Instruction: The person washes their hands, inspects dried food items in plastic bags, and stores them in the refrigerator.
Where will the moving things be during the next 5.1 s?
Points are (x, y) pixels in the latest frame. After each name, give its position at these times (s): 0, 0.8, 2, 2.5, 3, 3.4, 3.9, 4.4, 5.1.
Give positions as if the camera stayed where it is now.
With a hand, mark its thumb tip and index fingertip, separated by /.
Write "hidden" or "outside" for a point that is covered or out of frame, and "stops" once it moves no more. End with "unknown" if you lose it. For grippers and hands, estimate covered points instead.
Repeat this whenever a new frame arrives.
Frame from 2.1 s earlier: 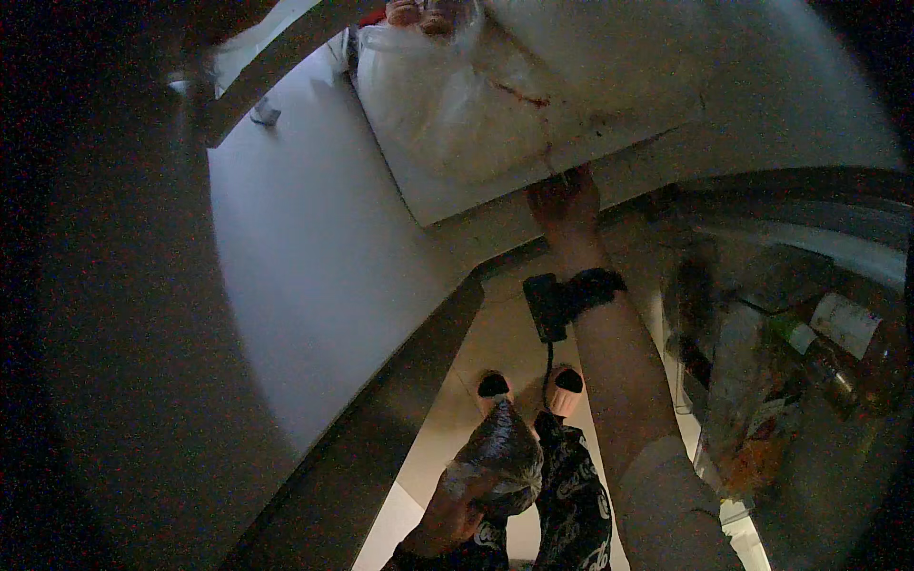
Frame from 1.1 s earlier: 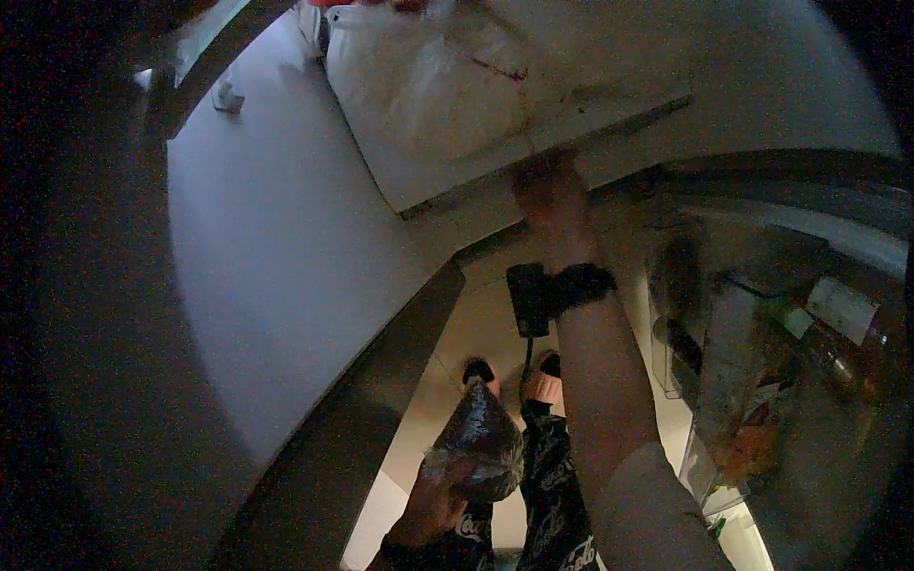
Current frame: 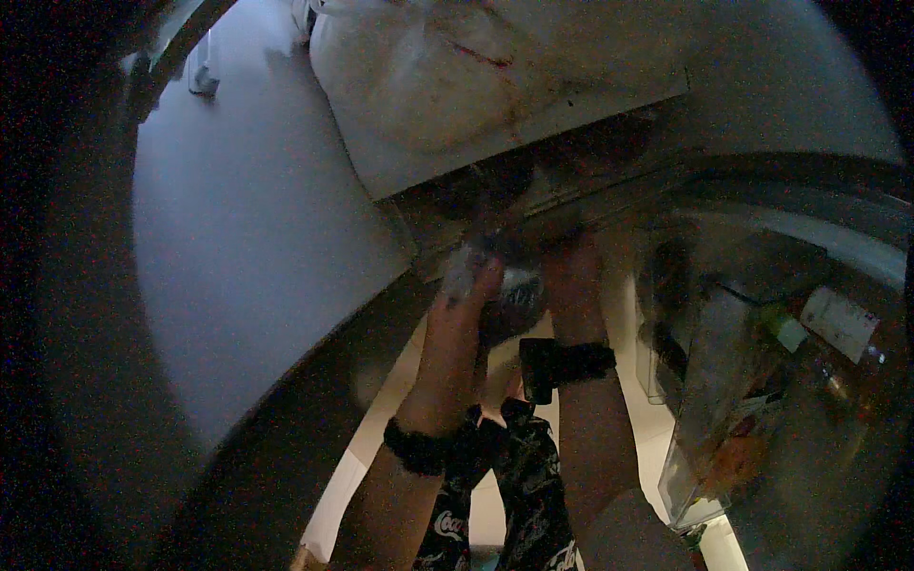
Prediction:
small clear bag of dark dried food: (503, 290) (515, 171) hidden hidden hidden hidden hidden hidden hidden
clear plastic fridge drawer: (540, 186) (553, 171) (574, 177) (577, 177) (469, 263) stops
gray refrigerator door: (778, 385) (778, 385) (778, 385) (778, 385) (778, 385) (778, 385) (741, 272) (682, 201) (365, 201)
left hand: (503, 280)/(502, 256) (524, 152)/(507, 135) (479, 507)/(484, 483) (496, 511)/(501, 490) (487, 502)/(491, 484) (478, 480)/(481, 463) (462, 443)/(458, 422) (457, 444)/(455, 430) (476, 415)/(459, 377)
right hand: (583, 212)/(558, 195) (567, 208)/(551, 193) (603, 207)/(587, 194) (587, 189)/(575, 182) (588, 238)/(572, 232) (588, 428)/(580, 413) (768, 431)/(767, 416) (741, 304)/(752, 288) (644, 463)/(641, 463)

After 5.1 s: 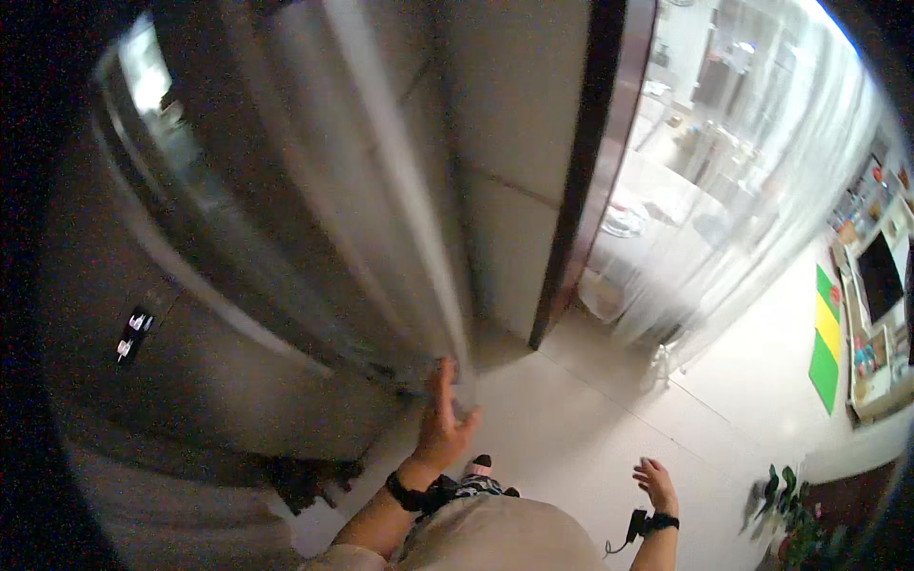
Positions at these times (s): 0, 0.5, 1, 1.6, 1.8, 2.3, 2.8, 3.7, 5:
clear plastic fridge drawer: (464, 262) (464, 262) (464, 262) (464, 262) (464, 262) (464, 262) (464, 262) (464, 262) (536, 193)
gray refrigerator door: (357, 200) (178, 344) (392, 207) (649, 202) (704, 261) (735, 320) (727, 295) (793, 418) (793, 418)
left hand: (473, 416)/(455, 378) (270, 509)/(235, 519) (398, 342)/(362, 329) (547, 398)/(542, 357) (583, 438)/(598, 385) (574, 468)/(589, 445) (437, 212)/(397, 162) (476, 363)/(469, 341) (466, 225)/(478, 223)
right hand: (642, 462)/(639, 462) (657, 517)/(650, 521) outside (681, 499)/(680, 486) (679, 415)/(700, 378) (714, 443)/(727, 438) (732, 434)/(745, 425) (595, 466)/(583, 458) (540, 215)/(560, 178)

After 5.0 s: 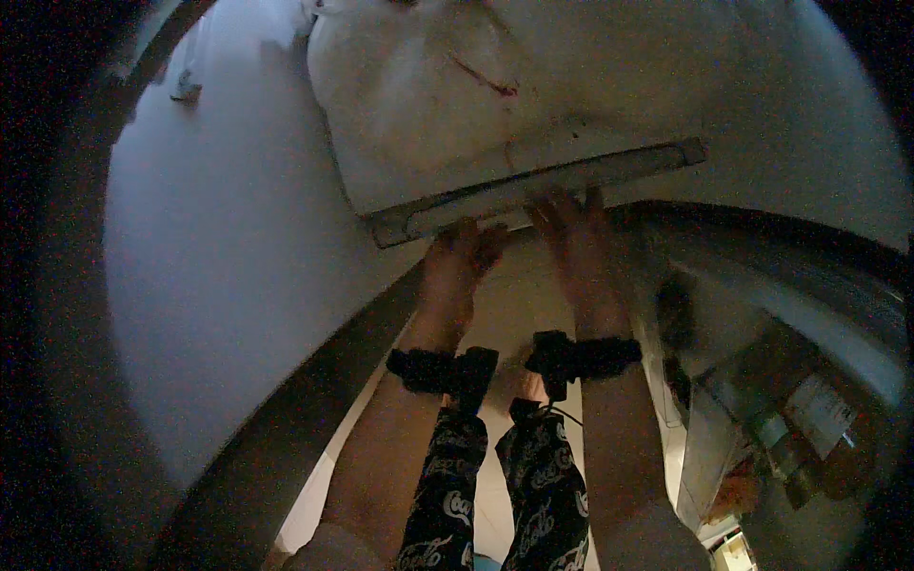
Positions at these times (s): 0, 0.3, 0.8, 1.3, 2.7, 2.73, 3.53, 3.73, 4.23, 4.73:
clear plastic fridge drawer: (540, 193) (567, 220) (590, 257) (588, 267) (515, 293) (516, 293) (550, 338) stops
white plastic bag of food with red streak: (421, 93) (421, 93) (421, 93) (421, 93) (421, 93) (421, 93) (421, 93) (421, 93) (495, 167) (499, 150)
left hand: (471, 224)/(483, 222) (470, 248)/(486, 233) (484, 283)/(495, 251) (478, 303)/(476, 267) (438, 304)/(440, 288) (446, 305)/(445, 289) (496, 348)/(482, 321) (503, 339)/(498, 302) (498, 280)/(496, 222) (502, 259)/(502, 198)
right hand: (544, 215)/(564, 178) (545, 255)/(549, 239) (561, 304)/(563, 285) (584, 285)/(574, 273) (532, 302)/(526, 306) (543, 299)/(536, 303) (600, 297)/(592, 276) (593, 296)/(587, 268) (601, 235)/(593, 191) (601, 260)/(614, 246)

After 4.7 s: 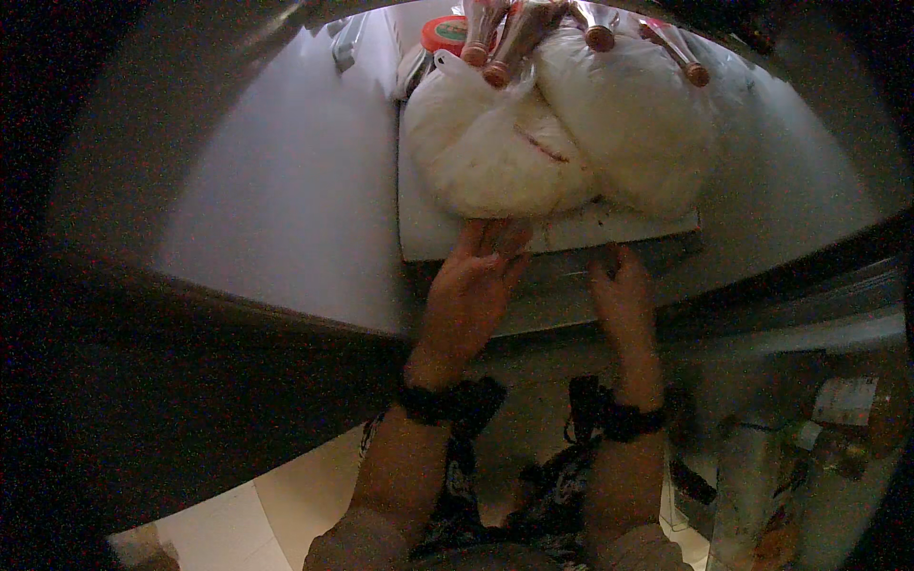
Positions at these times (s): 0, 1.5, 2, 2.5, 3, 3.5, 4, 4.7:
clear plastic fridge drawer: (554, 273) (554, 273) (554, 273) (554, 273) (553, 268) (556, 281) (575, 282) (575, 283)
white plastic bag of food with red streak: (493, 150) (450, 160) stops
white fridge shelf panel: (550, 231) (514, 237) (526, 227) (539, 224) (549, 225) (559, 243) (574, 245) (574, 246)
left hand: (496, 259)/(496, 198) (431, 279)/(405, 254) (413, 262)/(395, 236) (443, 260)/(431, 233) (454, 277)/(460, 253) (507, 290)/(494, 257) (523, 313)/(496, 259) (520, 327)/(494, 279)
right hand: (595, 260)/(608, 246) (542, 229)/(551, 206) (453, 312)/(454, 282) (572, 245)/(574, 236) (604, 249)/(602, 245) (588, 268)/(570, 273) (584, 272)/(555, 271) (593, 274)/(563, 263)

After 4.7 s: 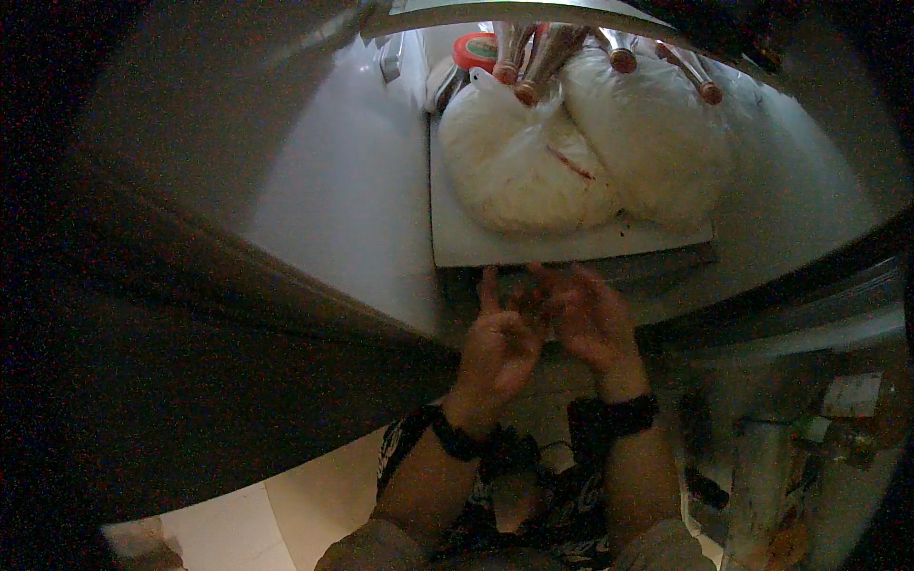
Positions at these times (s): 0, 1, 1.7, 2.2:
clear plastic fridge drawer: (574, 283) (538, 272) (522, 266) (520, 264)
white fridge shelf panel: (574, 246) (534, 234) (519, 225) (518, 220)
left hand: (520, 327)/(493, 279) (487, 326)/(454, 265) (459, 321)/(432, 264) (460, 321)/(430, 262)
right hand: (593, 274)/(563, 263) (556, 273)/(543, 278) (536, 264)/(532, 265) (541, 258)/(533, 260)

